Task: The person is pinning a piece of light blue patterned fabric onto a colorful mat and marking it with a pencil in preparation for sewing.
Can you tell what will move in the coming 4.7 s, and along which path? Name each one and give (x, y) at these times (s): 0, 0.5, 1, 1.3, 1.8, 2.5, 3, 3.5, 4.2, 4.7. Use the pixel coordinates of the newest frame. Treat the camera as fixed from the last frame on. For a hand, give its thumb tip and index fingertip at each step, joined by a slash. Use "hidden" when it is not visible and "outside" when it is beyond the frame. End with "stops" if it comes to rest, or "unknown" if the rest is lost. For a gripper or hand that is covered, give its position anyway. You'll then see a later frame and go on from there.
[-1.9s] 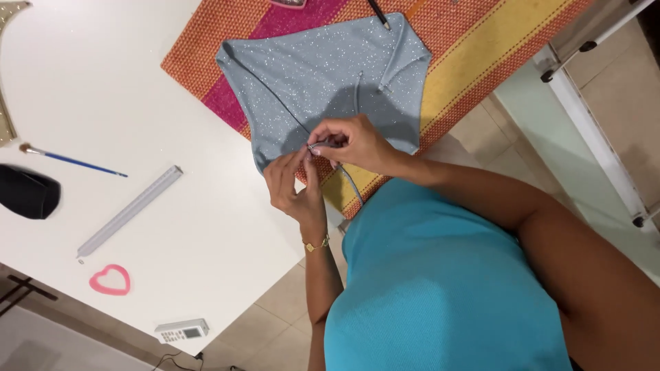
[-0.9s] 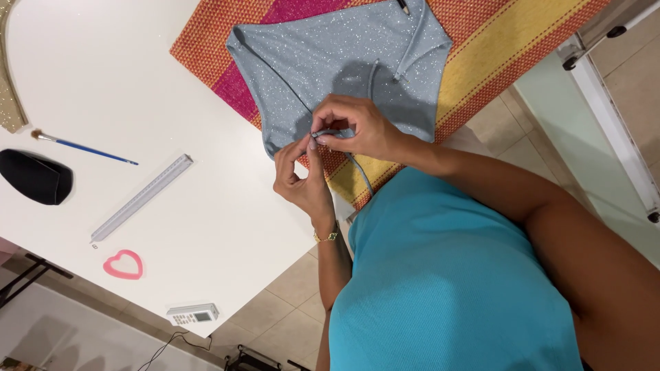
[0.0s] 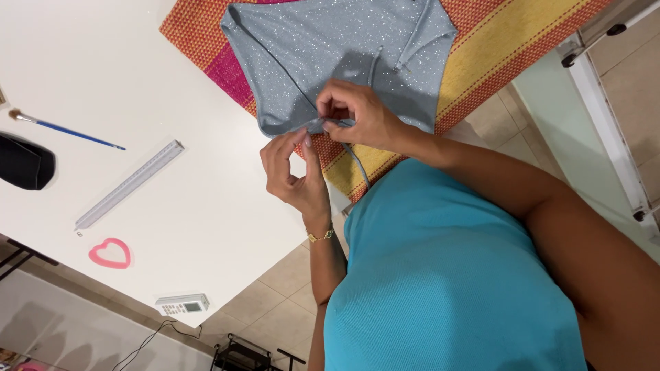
light blue glittery garment with straps: (335, 57) (334, 55) (329, 55) (329, 55) (330, 62) (322, 59) (320, 63) (320, 60) stops
left hand: (308, 136)/(306, 132) (310, 125)/(307, 119) (305, 148)/(305, 147) (307, 167)/(309, 163) (370, 92)/(372, 83) (397, 75)/(390, 68) (397, 76)/(391, 69) (395, 71)/(389, 65) (396, 71)/(392, 69) (396, 79)/(385, 77)
right hand: (328, 125)/(324, 116) (328, 128)/(323, 107) (410, 76)/(409, 69) (445, 42)/(448, 36) (410, 88)/(413, 82) (404, 69)/(409, 63) (406, 67)/(415, 60) (404, 62)/(413, 57) (408, 66)/(408, 63) (407, 64)/(411, 62)

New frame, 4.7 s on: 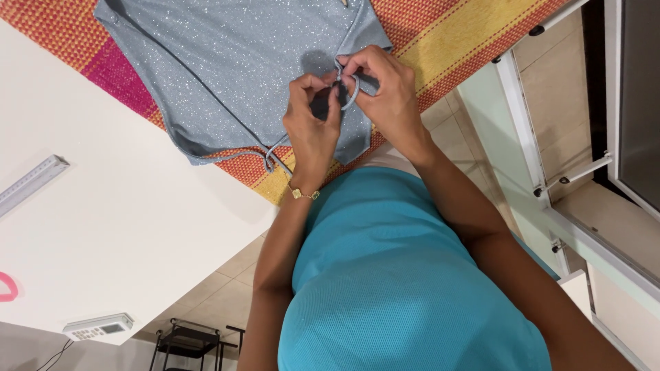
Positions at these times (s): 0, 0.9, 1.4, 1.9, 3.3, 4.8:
light blue glittery garment with straps: (247, 62) (251, 62) (255, 62) (258, 63) (271, 70) (272, 77)
left hand: (334, 90)/(322, 88) (335, 90)/(315, 93) (337, 93)/(323, 98) (290, 135)/(282, 128) (296, 108)/(297, 98) (307, 95)/(301, 96)
right hand: (345, 75)/(349, 77) (345, 82)/(332, 64) (353, 79)/(335, 68) (353, 76)/(337, 67) (349, 75)/(335, 71) (339, 108)/(334, 105)

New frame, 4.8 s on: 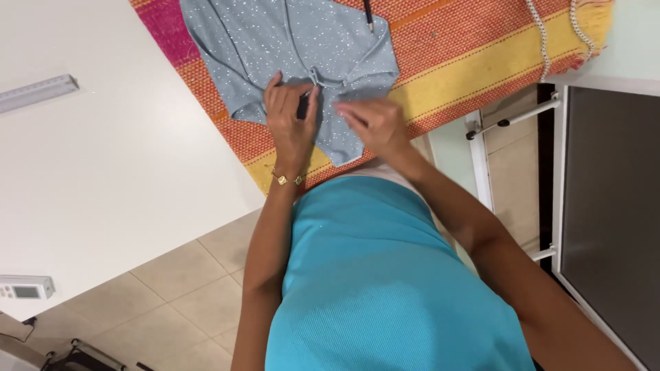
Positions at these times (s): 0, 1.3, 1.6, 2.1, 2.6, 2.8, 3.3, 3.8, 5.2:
light blue glittery garment with straps: (294, 62) (295, 54) (293, 53) (294, 52) stops
left hand: (319, 86)/(314, 85) (320, 82)/(319, 87) (315, 83)/(315, 90) (313, 83)/(310, 84) (322, 111)/(312, 113) (298, 122)/(289, 126) (319, 128)/(307, 128) (313, 100)/(301, 98) (319, 85)/(321, 84)
right hand: (342, 106)/(339, 102) (324, 107)/(316, 92) (321, 117)/(320, 99) (323, 109)/(322, 104) (337, 98)/(337, 97) (336, 100)/(336, 99) (314, 128)/(312, 110) (330, 106)/(330, 101) (329, 77)/(338, 76)

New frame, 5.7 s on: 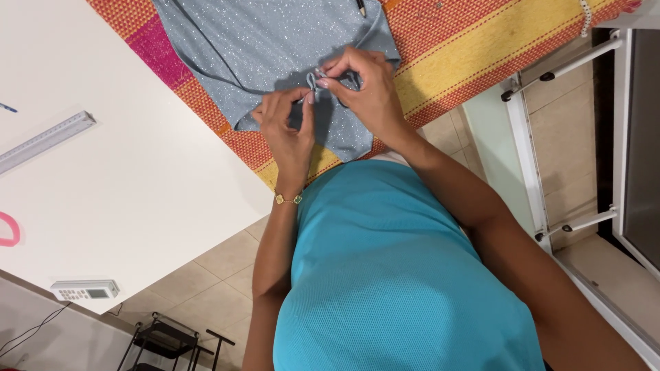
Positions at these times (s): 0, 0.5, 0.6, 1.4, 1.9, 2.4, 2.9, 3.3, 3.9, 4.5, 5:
left hand: (310, 95)/(312, 92) (316, 94)/(316, 91) (318, 94)/(316, 94) (318, 99)/(309, 103) (318, 96)/(307, 89) (316, 97)/(313, 91) (324, 104)/(321, 109) (318, 99)/(316, 95) (316, 98)/(313, 97) (324, 106)/(323, 107) (319, 106)/(320, 104)
right hand: (318, 83)/(333, 81) (320, 89)/(333, 87) (320, 89)/(333, 87) (320, 91)/(331, 95) (319, 89)/(330, 95) (320, 89)/(331, 94) (323, 91)/(335, 85) (325, 103)/(330, 92) (323, 99)/(328, 89) (320, 96)/(328, 89) (333, 89)/(340, 81)

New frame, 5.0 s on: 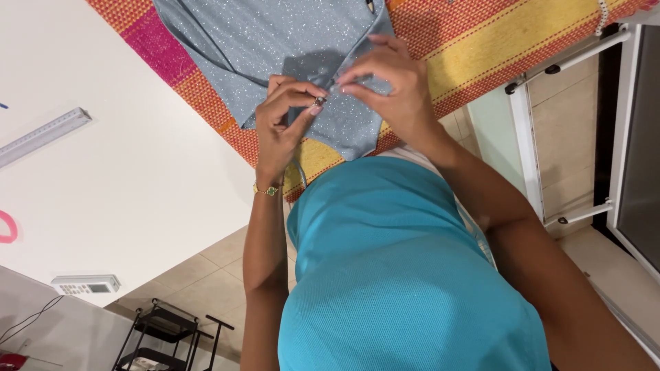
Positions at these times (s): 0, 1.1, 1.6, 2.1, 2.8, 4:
right hand: (337, 89)/(345, 81) (333, 95)/(340, 98) (332, 98)/(336, 94) (336, 99)/(342, 101) (334, 105)/(343, 100) (342, 107)/(345, 98)

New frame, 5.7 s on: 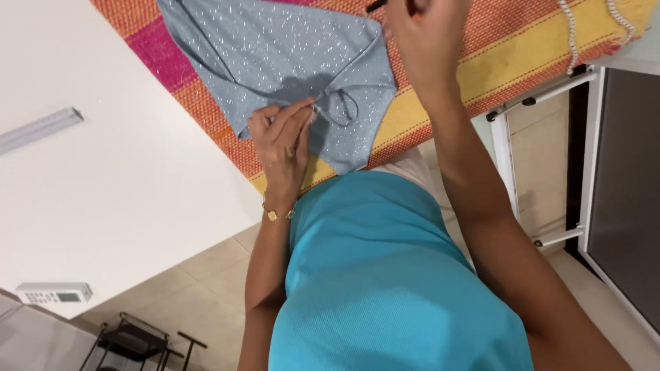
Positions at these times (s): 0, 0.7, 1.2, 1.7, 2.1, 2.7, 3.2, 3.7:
black pencil with green end: hidden (327, 124) (358, 120) (351, 125) (351, 125) (352, 102) (367, 114) (412, 141)
left hand: (313, 113)/(314, 112) (302, 109)/(306, 106) (309, 118)/(314, 116) (311, 119)/(318, 118) (313, 122)/(319, 120) (313, 123)/(322, 121) (317, 127)/(325, 130) (327, 134)/(332, 135)

